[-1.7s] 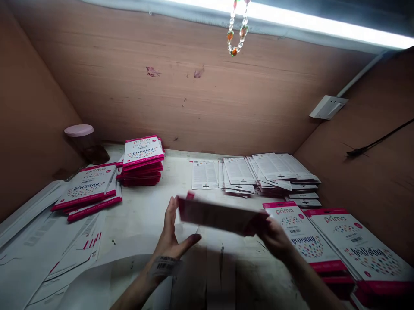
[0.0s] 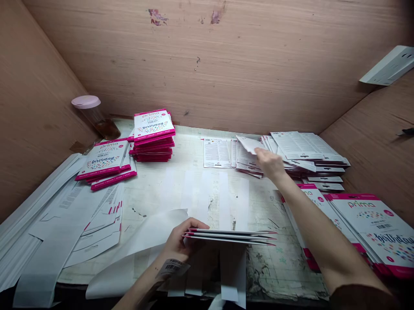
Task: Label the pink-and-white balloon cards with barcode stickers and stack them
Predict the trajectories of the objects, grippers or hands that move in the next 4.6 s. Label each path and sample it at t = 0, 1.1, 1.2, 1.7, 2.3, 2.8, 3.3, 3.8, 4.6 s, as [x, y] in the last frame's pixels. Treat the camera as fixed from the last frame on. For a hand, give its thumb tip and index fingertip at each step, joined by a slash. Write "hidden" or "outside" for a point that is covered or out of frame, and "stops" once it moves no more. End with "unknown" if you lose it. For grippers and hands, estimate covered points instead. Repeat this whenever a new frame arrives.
bundle of pink-and-white balloon cards: [230, 237] [227, 221] [227, 220] [229, 221] [229, 222] [229, 221] [229, 221] [227, 221] [224, 222]
white paper strip: [229, 277] [229, 277] [229, 277] [229, 277] [230, 274] [232, 275] [233, 269] [229, 231] [229, 224]
left hand: [209, 239]/[205, 232] [209, 230]/[207, 202] [210, 238]/[218, 215] [214, 252]/[219, 218] [215, 251]/[220, 218] [215, 248]/[223, 213] [214, 249]/[225, 214] [215, 249]/[228, 223] [216, 250]/[225, 225]
right hand: [262, 157]/[257, 155] [245, 221]/[251, 213] [245, 220]/[250, 211] [225, 179]/[225, 176] [223, 185]/[224, 175] [234, 251]/[226, 245] [240, 282]/[232, 276] [227, 219]/[230, 224] [228, 217]/[229, 214]

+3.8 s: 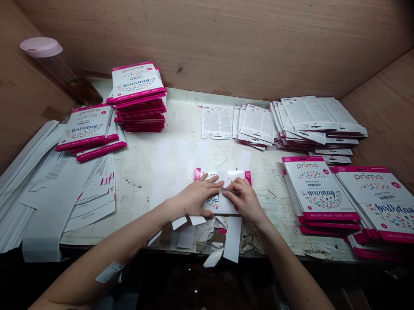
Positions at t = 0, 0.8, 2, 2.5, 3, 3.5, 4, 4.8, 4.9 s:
bundle of pink-and-white balloon cards: [224, 192] [220, 194] [223, 194] [223, 193] [221, 194] [247, 203] [323, 183] [329, 184] [329, 184]
white paper strip: [226, 201] [226, 195] [223, 185] [222, 188] hidden hidden hidden hidden hidden
barcode sticker: hidden [200, 217] [224, 183] [223, 186] [222, 190] [237, 192] hidden hidden hidden
left hand: [211, 216]/[225, 193] [212, 217]/[222, 195] [211, 218]/[219, 195] [211, 217]/[218, 197] [209, 218]/[225, 192] [213, 197]/[227, 183] [218, 195]/[232, 181] [197, 191]/[211, 180] [199, 189]/[213, 178]
right hand: [224, 189]/[227, 194] [225, 187]/[226, 185] [229, 184]/[233, 189] [225, 180]/[232, 178] [226, 206]/[231, 186] [243, 180]/[250, 168] [298, 192]/[318, 178] [297, 132]/[296, 121] [296, 132]/[296, 119]

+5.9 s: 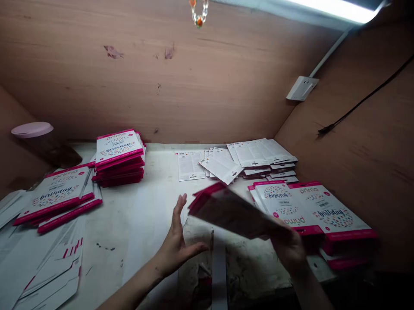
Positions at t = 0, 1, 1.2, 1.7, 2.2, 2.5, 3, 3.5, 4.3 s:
bundle of pink-and-white balloon cards: [249, 166] [224, 242] [221, 241] [226, 244] [221, 235] [221, 236] [223, 236] [222, 238] [221, 241]
single pink-and-white balloon card: [219, 167] [188, 171] [215, 178] hidden hidden hidden hidden hidden hidden
white paper strip: [219, 271] [219, 271] [219, 271] [219, 271] [219, 271] [219, 271] [219, 271] [221, 280] [222, 270]
left hand: [204, 240]/[183, 198] [193, 243]/[197, 235] [194, 244]/[197, 232] [196, 245]/[200, 233] [203, 234]/[197, 213] [210, 270]/[215, 230] [208, 275]/[214, 232] [203, 270]/[214, 231] [206, 274]/[221, 226]

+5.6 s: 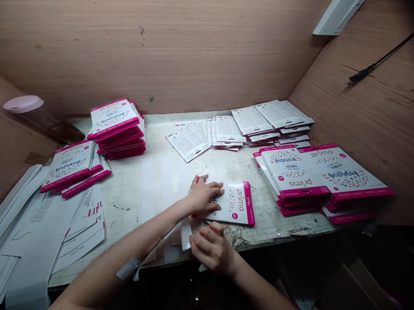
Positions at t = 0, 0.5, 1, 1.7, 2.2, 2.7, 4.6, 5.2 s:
bundle of pink-and-white balloon cards: [224, 202] [224, 202] [223, 201] [221, 203] [334, 163] [339, 169] [337, 163] [337, 163]
barcode sticker: [186, 238] [227, 192] [224, 194] [220, 202] [331, 157] hidden hidden hidden
barcode sticker: [292, 169] [292, 169] [292, 169] [292, 169] [292, 169] [292, 169] [289, 159] hidden
left hand: [220, 211]/[223, 193] [218, 208]/[225, 183] [218, 208]/[225, 182] [220, 193]/[215, 183] [217, 192]/[218, 180] [201, 201]/[206, 196] [221, 202]/[215, 185] [202, 197]/[204, 189]
right hand: [194, 246]/[192, 248] [228, 194]/[232, 196] [226, 191]/[229, 186] [231, 222]/[230, 205] [348, 162]/[347, 149] [320, 167]/[326, 158] [307, 166]/[298, 160] [273, 179]/[279, 166]

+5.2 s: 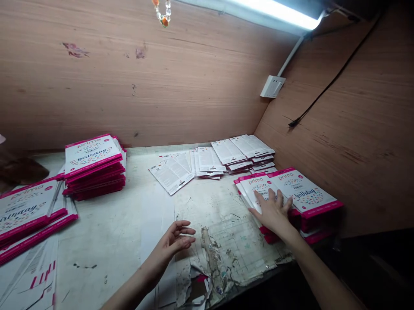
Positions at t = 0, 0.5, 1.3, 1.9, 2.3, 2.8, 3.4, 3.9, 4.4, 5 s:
bundle of pink-and-white balloon cards: [171, 173] [171, 173] [168, 167] [173, 236] [175, 231] [189, 233] [210, 245] [216, 228] [220, 226] [185, 218]
left hand: [188, 236]/[189, 225] [172, 233]/[175, 227] [141, 238]/[148, 230] [153, 229]/[158, 223] [151, 233]/[158, 223] [166, 237]/[164, 238] [183, 245]/[184, 221] [189, 229]/[193, 220] [189, 232]/[191, 222] [157, 228]/[154, 227]
right hand: [253, 205]/[256, 193] [246, 198]/[257, 186] [171, 165]/[180, 161] [192, 190]/[192, 184] [204, 171]/[201, 166] [205, 165]/[201, 164] [261, 236]/[232, 224] [236, 238]/[235, 221] [232, 235]/[235, 227] [208, 221]/[211, 213]

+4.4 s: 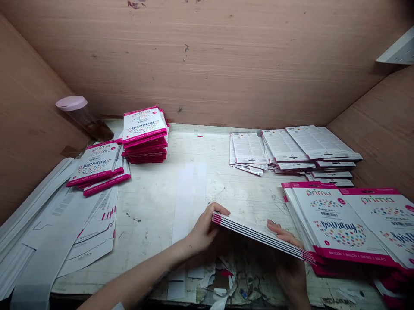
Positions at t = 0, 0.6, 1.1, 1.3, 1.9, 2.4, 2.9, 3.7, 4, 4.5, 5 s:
bundle of pink-and-white balloon cards: [262, 236] [214, 224] [187, 217] [188, 215] [190, 214] [193, 213] [192, 216] [188, 217] [185, 221] [189, 220] [191, 219]
white paper strip: [199, 198] [199, 198] [199, 198] [199, 198] [199, 198] [193, 257] [196, 258] [197, 217] [194, 217] [196, 213] [196, 211]
barcode sticker: hidden hidden hidden hidden hidden hidden hidden hidden hidden [142, 271] [166, 288]
left hand: [222, 226]/[226, 217] [193, 214]/[190, 211] [179, 211]/[173, 192] [192, 235]/[195, 201] [193, 242]/[197, 204] [191, 240]/[193, 194] [193, 239]/[200, 198] [193, 243]/[203, 199] [198, 222]/[202, 193] stops
right hand: [272, 248]/[279, 241] [246, 223]/[250, 215] [214, 205]/[221, 200] [216, 207]/[221, 203] [202, 170]/[202, 166] [201, 176]/[197, 168] [192, 279]/[194, 266] [198, 206]/[199, 210] [199, 204]/[198, 206] [144, 286]/[142, 292] [176, 263]/[173, 270]

